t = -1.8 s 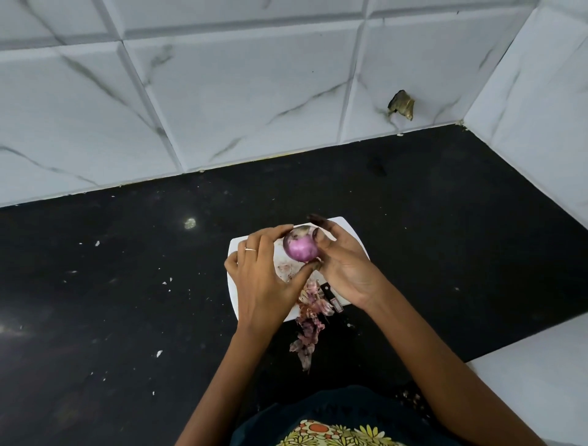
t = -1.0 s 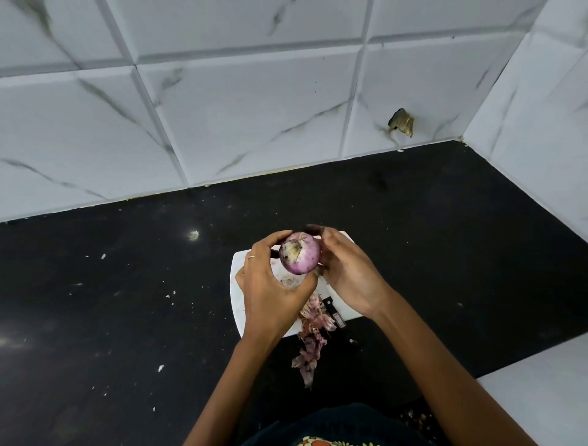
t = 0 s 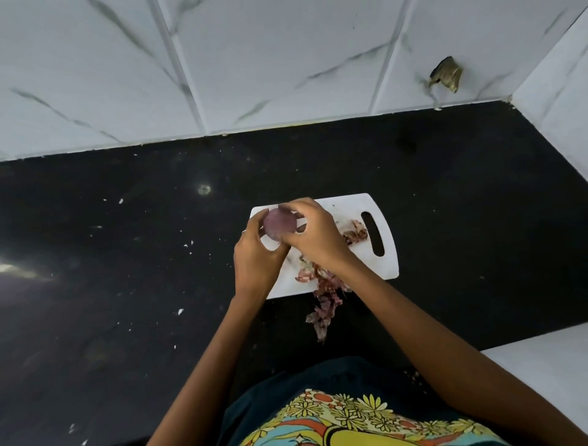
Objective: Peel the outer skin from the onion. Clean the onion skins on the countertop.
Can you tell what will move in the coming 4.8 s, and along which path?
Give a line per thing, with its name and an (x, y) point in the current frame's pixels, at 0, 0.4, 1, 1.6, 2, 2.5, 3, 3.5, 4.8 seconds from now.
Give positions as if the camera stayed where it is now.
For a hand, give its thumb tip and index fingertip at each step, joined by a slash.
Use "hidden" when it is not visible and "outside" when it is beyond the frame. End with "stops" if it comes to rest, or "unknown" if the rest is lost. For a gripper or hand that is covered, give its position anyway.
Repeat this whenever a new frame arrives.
peeled red onion: (280, 223) (272, 225) (274, 225) (274, 225) (274, 225) (274, 225) (274, 225) (274, 225) (314, 197)
pile of onion skins: (325, 292) (325, 292) (325, 292) (325, 292) (325, 292) (323, 291) (330, 290) (319, 315) (319, 316)
left hand: (290, 236)/(270, 209) (280, 234)/(261, 212) (278, 233)/(256, 209) (308, 261)/(306, 238) (308, 268)/(302, 246) (291, 258)/(276, 234) (302, 250)/(277, 218) (288, 261)/(257, 237) (301, 230)/(282, 211)
right hand: (276, 232)/(280, 205) (284, 230)/(277, 209) (311, 214)/(301, 204) (356, 251)/(343, 241) (351, 249)/(351, 241) (311, 272)/(309, 259) (311, 234)/(303, 223) (307, 262)/(299, 254) (308, 206)/(315, 187)

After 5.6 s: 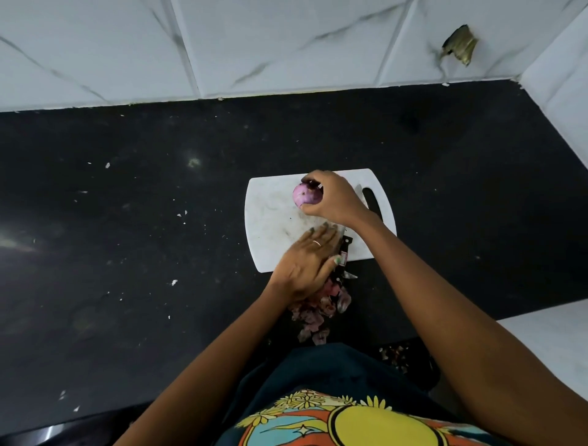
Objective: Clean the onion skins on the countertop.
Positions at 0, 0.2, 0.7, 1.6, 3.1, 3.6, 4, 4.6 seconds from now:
black-handled knife: (345, 241) (345, 241) (349, 233) (380, 217) (359, 214) stops
left hand: (337, 254)/(337, 227) (331, 252)/(334, 232) (329, 235)/(327, 216) (356, 273)/(355, 233) (304, 246)/(298, 220) (300, 240)/(298, 218) (297, 238)/(297, 217) (286, 263)/(277, 232)
right hand: (304, 207)/(304, 183) (301, 213)/(300, 180) (338, 234)/(358, 206) (373, 217)/(377, 202) (324, 250)/(324, 230) (324, 259)/(321, 236) (338, 253)/(329, 238) (360, 266)/(354, 252)

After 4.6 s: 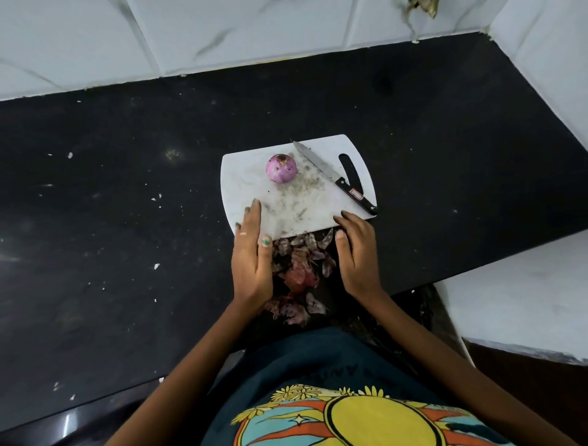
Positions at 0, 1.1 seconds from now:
pile of onion skins: (300, 278) (309, 253)
left hand: (265, 230)/(255, 203) (284, 238)/(296, 220)
right hand: (341, 229)/(335, 216) (319, 257)/(333, 237)

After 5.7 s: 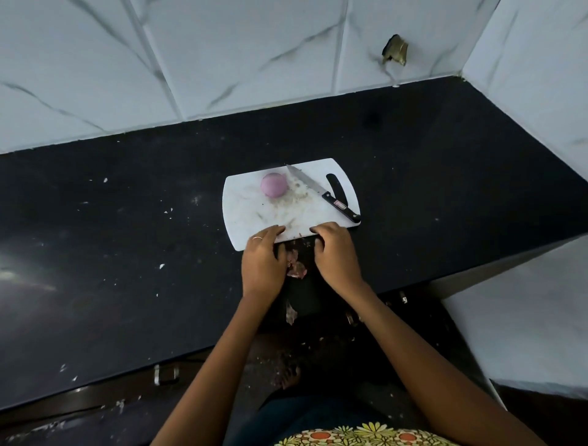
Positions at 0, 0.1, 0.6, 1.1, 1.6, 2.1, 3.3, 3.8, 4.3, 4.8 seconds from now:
pile of onion skins: (295, 265) (295, 265) (295, 265) (293, 265) (299, 257) (305, 250) (302, 243) (298, 254) (290, 248) (281, 242)
left hand: (277, 245)/(280, 225) (263, 249)/(262, 230) (260, 230)/(257, 213) (276, 261)/(285, 238) (228, 232)/(260, 224) (218, 231)/(251, 222) (271, 228)/(278, 217) (233, 229)/(260, 218) (243, 227)/(274, 220) (264, 230)/(291, 224)
right hand: (320, 239)/(313, 227) (323, 238)/(319, 225) (317, 216)/(314, 211) (298, 251)/(291, 239) (278, 275)/(278, 253) (255, 294)/(253, 258) (310, 237)/(316, 218) (295, 261)/(313, 224) (300, 276)/(293, 272) (283, 231)/(276, 225)

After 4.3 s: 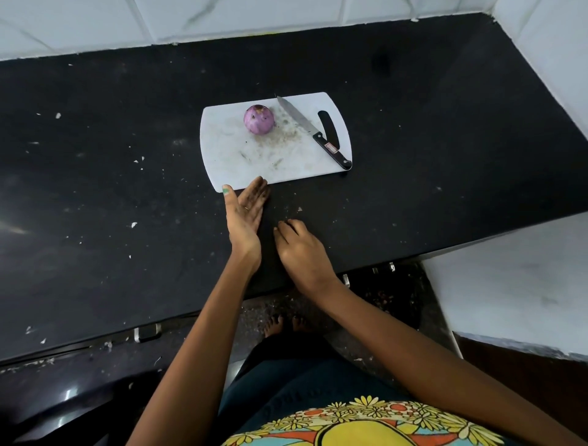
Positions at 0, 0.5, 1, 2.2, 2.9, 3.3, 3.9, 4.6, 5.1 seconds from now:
pile of onion skins: (279, 213) (269, 206) (249, 213) (274, 203) (497, 283) (426, 308) hidden hidden hidden
left hand: (226, 188)/(262, 180) (251, 191)/(281, 186) (241, 195)/(254, 181) (267, 186)/(286, 172) (501, 266)/(518, 267) (429, 294)/(435, 305) (450, 305)/(451, 305) (495, 116)/(488, 81) (282, 123)/(275, 97)
right hand: (288, 244)/(281, 238) (272, 195)/(264, 187) (291, 207)/(306, 185) (284, 187)/(277, 179) (508, 288)/(518, 268) (429, 310)/(425, 302) (443, 308)/(440, 299) (489, 120)/(488, 86) (300, 118)/(290, 100)

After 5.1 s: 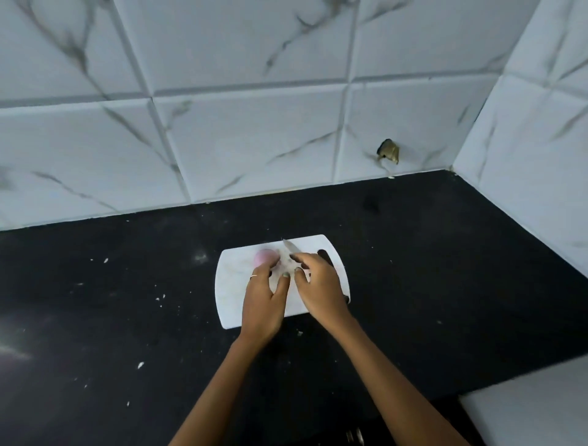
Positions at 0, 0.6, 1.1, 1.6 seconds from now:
black-handled knife: (296, 251) (313, 268) (298, 280) (297, 287)
left hand: (284, 273)/(279, 252) (276, 266)/(256, 250) (275, 267)/(258, 252) (277, 269)/(259, 255)
right hand: (299, 268)/(291, 253) (317, 271)/(316, 270) (295, 271)/(299, 270) (301, 272)/(302, 273)

